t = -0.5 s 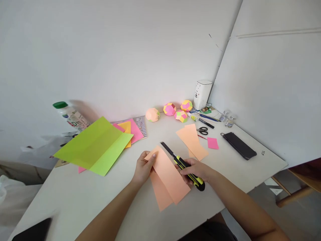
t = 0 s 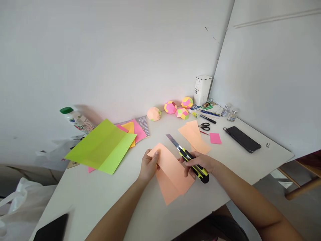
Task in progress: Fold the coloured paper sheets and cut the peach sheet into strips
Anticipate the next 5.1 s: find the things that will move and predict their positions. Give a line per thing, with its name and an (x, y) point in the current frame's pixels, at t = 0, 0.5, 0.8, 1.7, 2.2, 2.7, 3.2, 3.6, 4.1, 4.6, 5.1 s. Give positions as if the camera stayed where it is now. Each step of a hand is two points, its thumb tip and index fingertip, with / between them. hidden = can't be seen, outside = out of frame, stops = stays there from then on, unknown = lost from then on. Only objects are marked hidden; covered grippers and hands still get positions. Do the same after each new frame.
black and yellow utility knife: (191, 161) (204, 142) (201, 143) (184, 157) (179, 159) (181, 143) (185, 147) (185, 147) (185, 147) (185, 147) (180, 145)
peach paper sheet: (167, 179) (168, 175) (169, 175) (169, 175) (167, 178) (169, 174) (169, 175) (169, 176) (168, 176) (169, 176) (163, 169)
peach paper strip: (180, 175) (194, 137) (203, 135) (199, 134) stops
left hand: (158, 151)/(156, 155) (162, 156)/(163, 155) (162, 158)/(165, 155) (162, 157)/(167, 148) (160, 158)/(165, 155) (159, 156)/(164, 152) (159, 156)/(164, 153) (157, 154)/(163, 150) (155, 156)/(161, 155) (167, 158)/(162, 150) (164, 159)/(163, 158)
right hand: (186, 165)/(181, 163) (195, 140)/(198, 140) (194, 142)/(196, 140) (177, 153)/(176, 153) (171, 156)/(172, 158) (180, 147)/(181, 142) (167, 156)/(165, 153) (162, 156)/(160, 155) (167, 168)/(167, 169) (190, 198)/(188, 203) (185, 150)/(180, 146)

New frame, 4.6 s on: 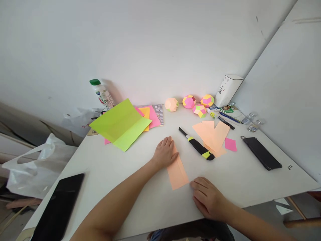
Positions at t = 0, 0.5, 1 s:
black and yellow utility knife: (198, 146) (193, 143) (210, 197)
peach paper sheet: (176, 169) (171, 161) (171, 162)
left hand: (177, 152)/(174, 142) (175, 152)/(173, 151) (178, 157)/(175, 147)
right hand: (196, 197)/(193, 201) (197, 149)/(193, 143) (224, 213)/(214, 201)

